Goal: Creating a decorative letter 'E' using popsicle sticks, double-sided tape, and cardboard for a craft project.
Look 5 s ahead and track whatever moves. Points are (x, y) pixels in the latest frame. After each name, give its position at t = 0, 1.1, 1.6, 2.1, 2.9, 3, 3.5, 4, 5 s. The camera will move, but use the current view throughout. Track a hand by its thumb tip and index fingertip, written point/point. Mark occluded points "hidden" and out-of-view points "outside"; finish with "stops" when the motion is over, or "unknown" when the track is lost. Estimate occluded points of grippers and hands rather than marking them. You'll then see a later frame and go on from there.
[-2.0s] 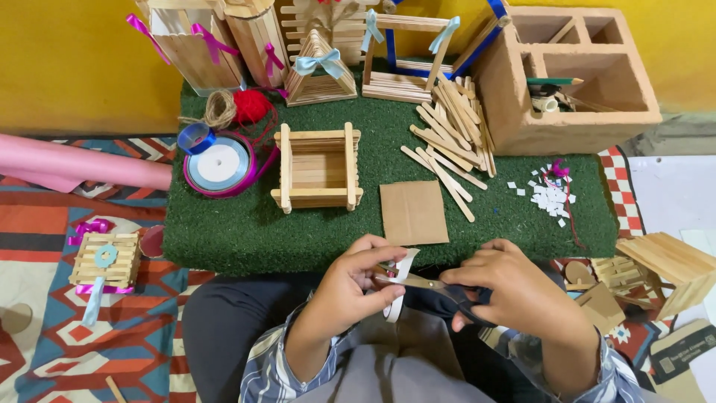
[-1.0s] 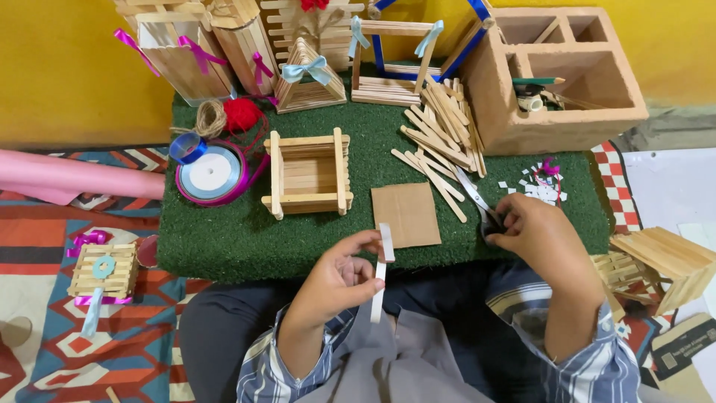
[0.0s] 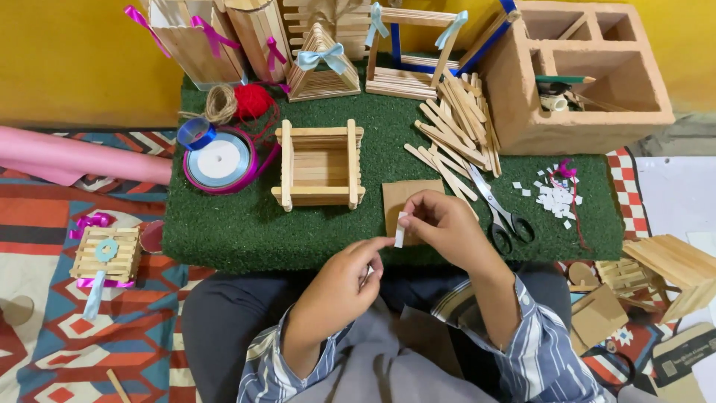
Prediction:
roll of white double-sided tape: (368, 272) hidden hidden hidden hidden hidden (391, 255) (407, 251) (434, 251)
white tape strip: (401, 229) (394, 230) (393, 230) (394, 231) (391, 222) (392, 223) (389, 214) stops
left hand: (376, 279)/(396, 245) (375, 274)/(394, 240) (378, 276)/(396, 248) (376, 277)/(397, 253) (377, 280)/(394, 245) (376, 281)/(393, 245) (378, 258)/(376, 226) (408, 277)/(406, 236) (431, 294)/(432, 255)
right hand: (405, 224)/(405, 220) (396, 221)/(397, 220) (396, 221)/(396, 216) (397, 221)/(396, 217) (409, 249)/(402, 215) (418, 259)/(411, 222) (417, 254)/(410, 237) (412, 277)/(414, 254) (439, 291)/(445, 268)

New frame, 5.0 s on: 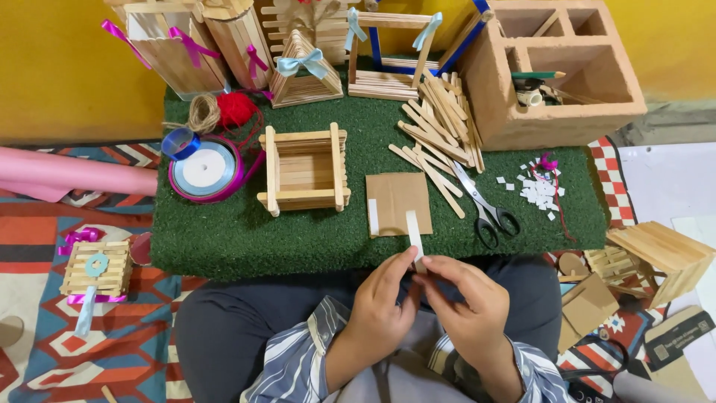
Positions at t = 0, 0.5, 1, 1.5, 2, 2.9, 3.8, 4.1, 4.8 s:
black-handled scissors: (482, 203) (482, 203) (482, 203) (482, 205) (531, 223) (434, 277) (453, 259) (499, 212) (486, 198)
roll of white double-sided tape: (416, 246) (397, 245) (397, 246) (373, 245) (375, 253) (380, 282) (390, 282) (385, 287) (409, 290)
white tape strip: hidden hidden hidden hidden hidden (384, 255) (405, 256) (390, 252) (422, 258)
left hand: (416, 289)/(414, 250) (418, 288)/(426, 260) (410, 290)/(422, 261) (371, 265)/(377, 251) (376, 272)/(377, 236) (378, 285)/(391, 255) (392, 287)/(403, 258) (384, 287)/(384, 242) (410, 302)/(422, 250)
right hand: (424, 285)/(428, 262) (427, 279)/(431, 260) (423, 282)/(429, 269) (494, 242)/(498, 206) (535, 266)/(536, 216) (462, 310)/(441, 273) (488, 277)/(475, 240) (513, 242)/(520, 211) (436, 268)/(435, 257)

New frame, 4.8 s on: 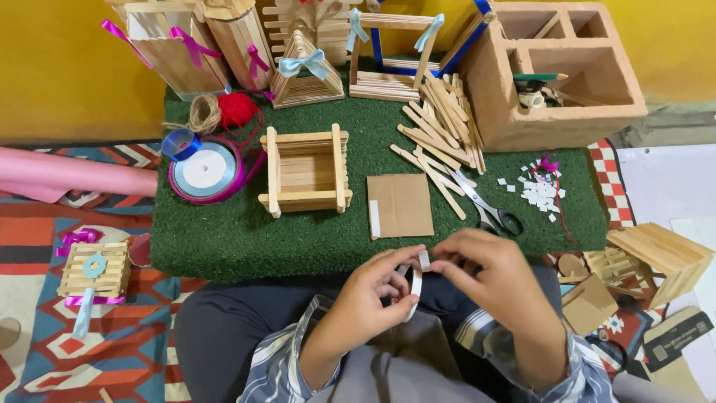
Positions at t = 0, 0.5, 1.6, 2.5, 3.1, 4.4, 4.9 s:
black-handled scissors: (482, 205) (482, 205) (482, 205) (482, 205) (482, 205) (490, 218) (482, 238)
roll of white double-sided tape: (411, 291) (420, 286) (374, 279) (419, 280) (423, 271) (395, 265) (396, 256)
white tape strip: (424, 260) (433, 221) (432, 217) stops
left hand: (411, 303)/(424, 251) (416, 291)/(428, 244) (417, 270)/(427, 226) (413, 276)/(412, 244) (415, 282)/(420, 255) (394, 289)/(403, 251) (387, 280)/(389, 235)
right hand: (438, 270)/(437, 258) (443, 221)/(440, 222) (435, 221)/(440, 222) (443, 278)/(427, 262) (434, 281)/(430, 259) (509, 245)/(509, 217) (504, 284)/(489, 238)

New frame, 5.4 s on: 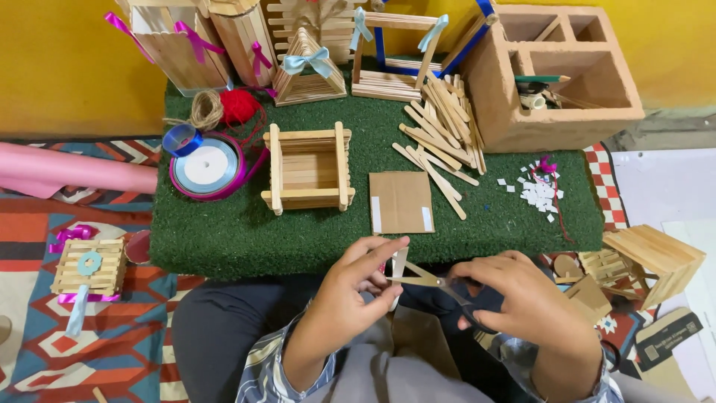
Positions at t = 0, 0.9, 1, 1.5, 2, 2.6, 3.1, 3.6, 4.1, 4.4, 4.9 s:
black-handled scissors: (445, 284) (455, 268) (466, 252) (493, 208) (487, 200) stops
roll of white double-sided tape: (395, 282) (395, 307) (392, 298) (396, 286) (413, 288) (380, 268) hidden hidden hidden hidden hidden
white tape strip: (399, 261) (414, 263) (420, 248) (394, 230) (411, 227) (411, 220) (399, 223) stops
left hand: (396, 294)/(408, 244) (399, 308)/(421, 269) (396, 303)/(409, 250) (390, 283)/(380, 218) (412, 289)/(399, 220) (380, 274)/(390, 243) (379, 265)/(380, 223) (379, 266)/(382, 224) stops
right hand: (472, 322)/(452, 281) (484, 300)/(464, 253) (491, 285)/(479, 237) (503, 237)/(507, 208) (429, 240)/(428, 231) (429, 221)/(430, 223) (416, 225)/(412, 220) (415, 224)/(411, 221) (417, 224)/(410, 219) (417, 223)/(412, 221) (411, 220)/(422, 219)

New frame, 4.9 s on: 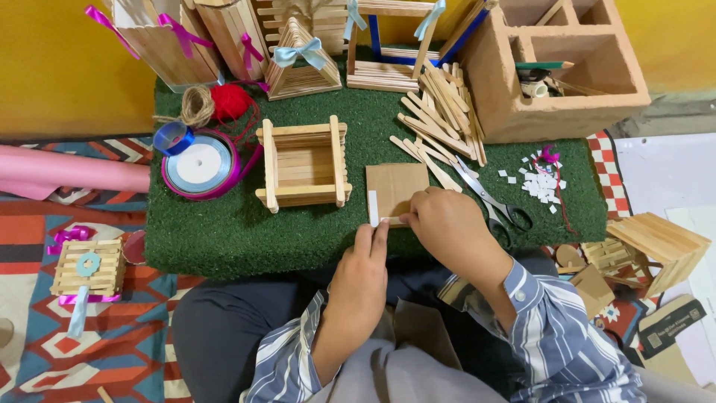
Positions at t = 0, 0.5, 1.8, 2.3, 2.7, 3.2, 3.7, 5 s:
black-handled scissors: (489, 199) (489, 199) (489, 199) (489, 199) (489, 199) (489, 199) (491, 205) (441, 289)
roll of white double-sided tape: hidden hidden hidden (412, 277) (410, 253) (407, 247) (382, 258) (396, 295)
left hand: (379, 263)/(384, 220) (375, 262)/(383, 221) (380, 271)/(389, 226) (401, 281)/(402, 238) (411, 285)/(406, 241) (415, 283)/(422, 270) (381, 280)/(385, 242) (399, 305)/(412, 247)
right hand: (409, 215)/(421, 214) (447, 200)/(461, 202) (549, 206)/(557, 223) (425, 285)/(420, 245) (426, 276)/(426, 247) (425, 286)/(428, 273) (495, 227)/(501, 203) (464, 319)/(446, 282)

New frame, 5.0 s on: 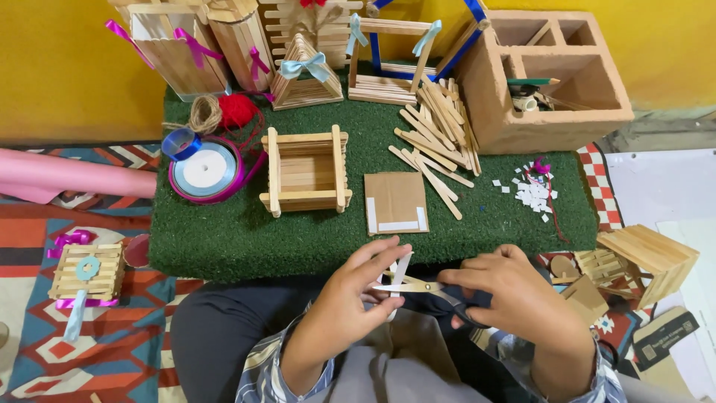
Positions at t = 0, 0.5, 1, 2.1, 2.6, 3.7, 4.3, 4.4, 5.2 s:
black-handled scissors: (436, 290) (466, 241) (481, 199) hidden (501, 196) stops
roll of white double-sided tape: (393, 296) (392, 285) (393, 271) (384, 265) hidden hidden hidden hidden (430, 263)
white tape strip: (402, 269) (420, 232) (384, 209) (403, 175) (383, 175) (385, 178) (391, 179) stops
left hand: (395, 305)/(409, 248) (398, 304)/(404, 241) (389, 280)/(366, 206) (376, 253)/(380, 220) (373, 242)/(378, 197) (377, 240)/(377, 200) (374, 240)/(378, 201) (374, 242)/(379, 200) (423, 292)/(435, 244)
right hand: (459, 321)/(442, 285) (483, 270)/(493, 228) (496, 229)/(499, 199) (419, 176)/(427, 179) (396, 170)/(400, 175) (412, 179)/(440, 168) (437, 189)/(415, 177) (443, 193)/(424, 174) (445, 275)/(443, 248)

